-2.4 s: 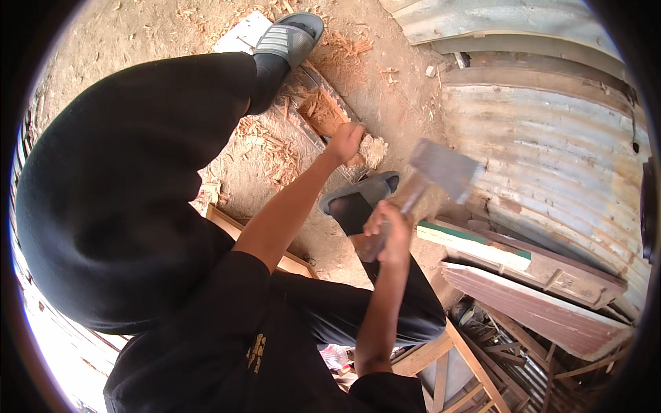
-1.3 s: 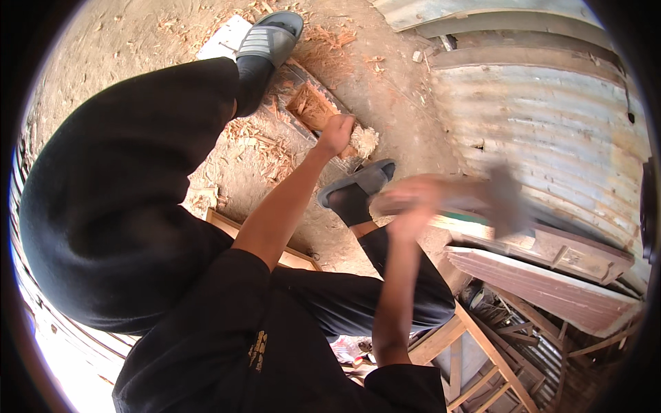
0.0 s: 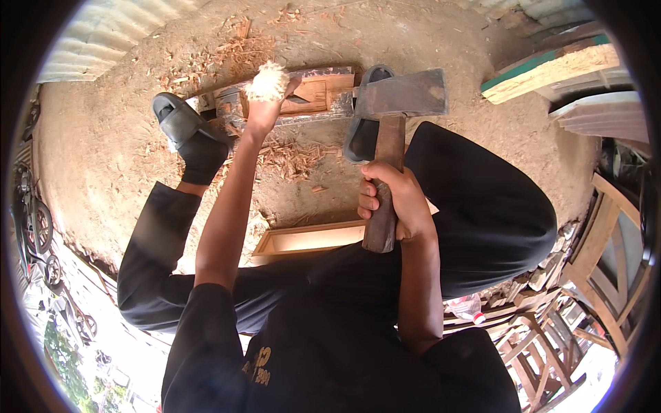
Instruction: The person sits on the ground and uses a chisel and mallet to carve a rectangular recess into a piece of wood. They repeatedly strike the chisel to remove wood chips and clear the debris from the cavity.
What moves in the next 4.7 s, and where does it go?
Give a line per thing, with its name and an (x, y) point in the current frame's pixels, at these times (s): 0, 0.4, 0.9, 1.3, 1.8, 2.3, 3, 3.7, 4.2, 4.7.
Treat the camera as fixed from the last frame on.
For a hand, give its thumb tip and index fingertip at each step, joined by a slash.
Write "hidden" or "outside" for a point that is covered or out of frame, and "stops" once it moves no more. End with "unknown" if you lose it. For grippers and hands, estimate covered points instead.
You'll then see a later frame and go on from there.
hatchet with wooden handle: (391, 139) (381, 137) (333, 127) (322, 4) (317, 114) hidden hidden hidden (302, 77) outside
chisel with frayed wooden handle: (273, 91) (279, 96) (307, 109) (315, 95) (314, 96) (308, 100) (307, 93) stops
left hand: (296, 80)/(289, 84) (302, 91)/(294, 90) (324, 106)/(317, 92) (318, 98)/(309, 78) (315, 94)/(308, 74) (313, 104)/(306, 84) (313, 98)/(308, 86) (316, 97)/(313, 87) (318, 96)/(315, 85) (312, 96)/(308, 83)
right hand: (368, 166)/(373, 176) (361, 166)/(363, 174) (311, 161)/(318, 169) (296, 83)/(310, 96) (315, 152)/(322, 156) unknown

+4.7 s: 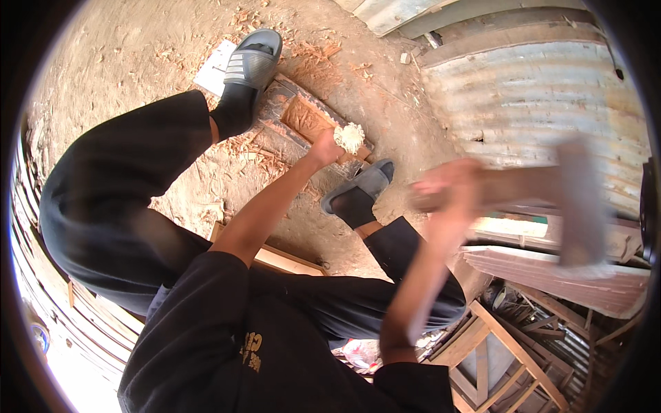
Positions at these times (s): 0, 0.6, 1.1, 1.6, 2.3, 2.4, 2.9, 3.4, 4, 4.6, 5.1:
hatchet with wooden handle: (527, 188) (607, 144) (375, 189) (365, 210) (361, 207) (361, 206) (349, 204) (348, 201) (358, 156) (398, 117) (540, 130)
chisel with frayed wooden handle: (342, 141) (344, 140) (340, 139) (334, 113) (315, 94) (316, 95) (305, 100) (308, 114) (316, 108) (322, 112) (319, 113)
left hand: (344, 148)/(347, 136) (345, 146)/(347, 135) (343, 148)/(344, 137) (345, 120)/(338, 122) (334, 99)/(329, 98) (334, 100)/(329, 98) (321, 107)/(318, 102) (317, 119)/(322, 108) (319, 119)/(324, 112) (329, 117)/(332, 107) (325, 118)/(328, 111)
right hand: (463, 169)/(447, 169) (569, 122)/(553, 142) (353, 217)/(354, 222) (343, 230)/(342, 237) (338, 227)/(337, 235) (337, 228)/(336, 235) (328, 228)/(327, 235) (327, 227)/(326, 234) (330, 185)/(327, 197) (354, 133)/(357, 145) (537, 95)/(520, 93)

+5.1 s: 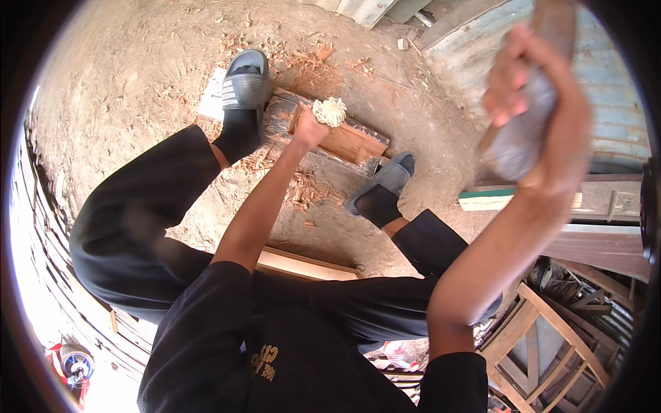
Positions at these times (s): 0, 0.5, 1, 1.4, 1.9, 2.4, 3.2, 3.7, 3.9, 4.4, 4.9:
hatchet with wooden handle: (539, 83) (342, 123) (493, 39) (418, 108) (401, 98) (578, 118) (549, 114) (384, 109) (493, 89) (372, 114) (438, 118)
right hand: (521, 39)/(502, 43) (329, 173)/(336, 177) (435, 44)/(433, 64) (389, 147)/(391, 154) (356, 130)/(359, 140) (595, 44)/(590, 69) (574, 21)/(553, 22) (358, 153)/(363, 160) (457, 78)/(442, 83) (349, 161)/(353, 170) (375, 126)/(372, 137)

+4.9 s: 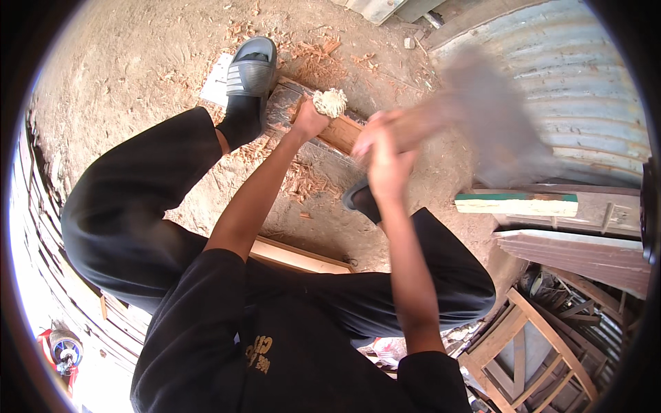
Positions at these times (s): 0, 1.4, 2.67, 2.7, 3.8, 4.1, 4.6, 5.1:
hatchet with wooden handle: (439, 116) (566, 124) (451, 95) (481, 85) (346, 178) (344, 179) (350, 175) (533, 81)
chisel with frayed wooden handle: (324, 107) (324, 110) (323, 110) (326, 107) (298, 87) (305, 83) (301, 100) (310, 108)
left hand: (334, 111)/(337, 100) (330, 119)/(334, 105) (334, 117)/(333, 103) (334, 119)/(333, 105) (315, 86)/(310, 86) (320, 82)/(319, 83) (319, 105)/(317, 92) (319, 107)/(321, 101)
right hand: (377, 119)/(373, 130) (536, 97)/(525, 103) (405, 122)/(403, 131) (434, 109)/(427, 118) (330, 201)/(333, 210) (324, 198)/(326, 204) (331, 187)/(333, 200) (480, 58)/(467, 63)

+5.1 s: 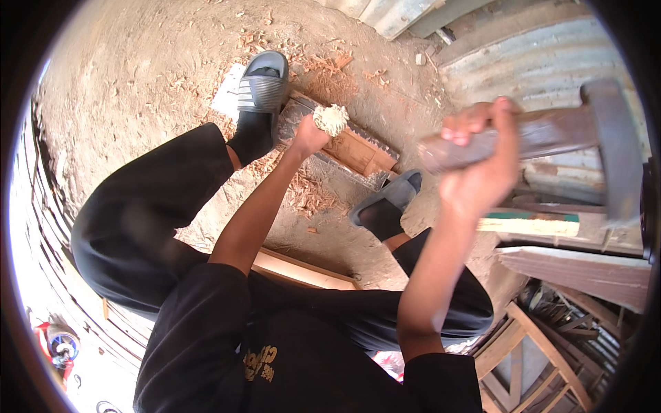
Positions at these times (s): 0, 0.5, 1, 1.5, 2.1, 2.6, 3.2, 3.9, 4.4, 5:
hatchet with wooden handle: (553, 132) (448, 109) (358, 141) (588, 192) (384, 208) (347, 209) (343, 207) (342, 208) (341, 208) (345, 202)
chisel with frayed wooden handle: (325, 124) (330, 124) (335, 123) (334, 128) (312, 101) (315, 76) (319, 99) (313, 105) (309, 96) (326, 118)
left hand: (335, 124)/(337, 118) (340, 122)/(338, 114) (344, 125)/(342, 115) (338, 130)/(336, 120) (331, 103)/(329, 99) (336, 68)/(331, 70) (336, 96)/(331, 96) (332, 99)/(327, 98) (327, 89)/(322, 87) (337, 120)/(337, 115)
right hand: (506, 104)/(492, 107) (402, 138)/(398, 139) (351, 175)/(355, 186) (561, 143)/(541, 150) (366, 231)/(366, 238) (327, 226)/(326, 232) (327, 228)/(326, 232) (329, 230)/(329, 233) (328, 229)/(328, 232) (335, 219)/(343, 202)

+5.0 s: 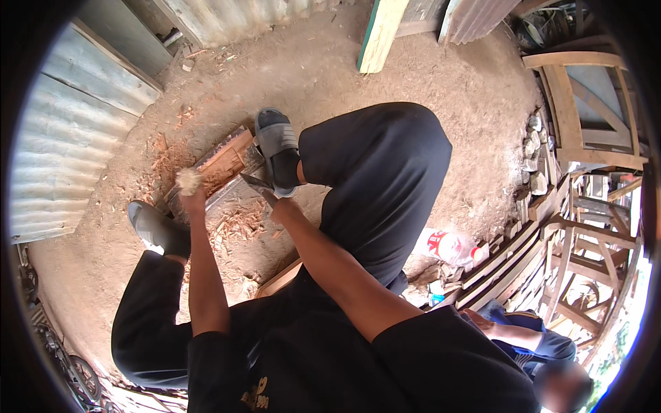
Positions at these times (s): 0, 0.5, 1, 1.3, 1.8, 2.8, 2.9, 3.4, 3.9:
chisel with frayed wooden handle: (190, 186) (222, 192) (189, 196) (184, 178) (209, 162) (204, 160) (207, 158) (218, 145) (217, 151)
left hand: (195, 177)/(193, 174) (234, 196)/(216, 185) (196, 190)/(188, 186) (190, 162)/(187, 165) (215, 148)/(217, 150) (203, 144)/(210, 157) (206, 140)/(214, 155) (224, 136)/(226, 140) (226, 135)/(227, 140)
right hand: (276, 213)/(269, 196) (283, 213)/(287, 204) (275, 223)/(278, 211) (280, 220)/(271, 197) (281, 223)/(272, 201) (281, 227)/(277, 200) (278, 225)/(276, 198) (279, 224)/(285, 207) (279, 220)/(271, 198)

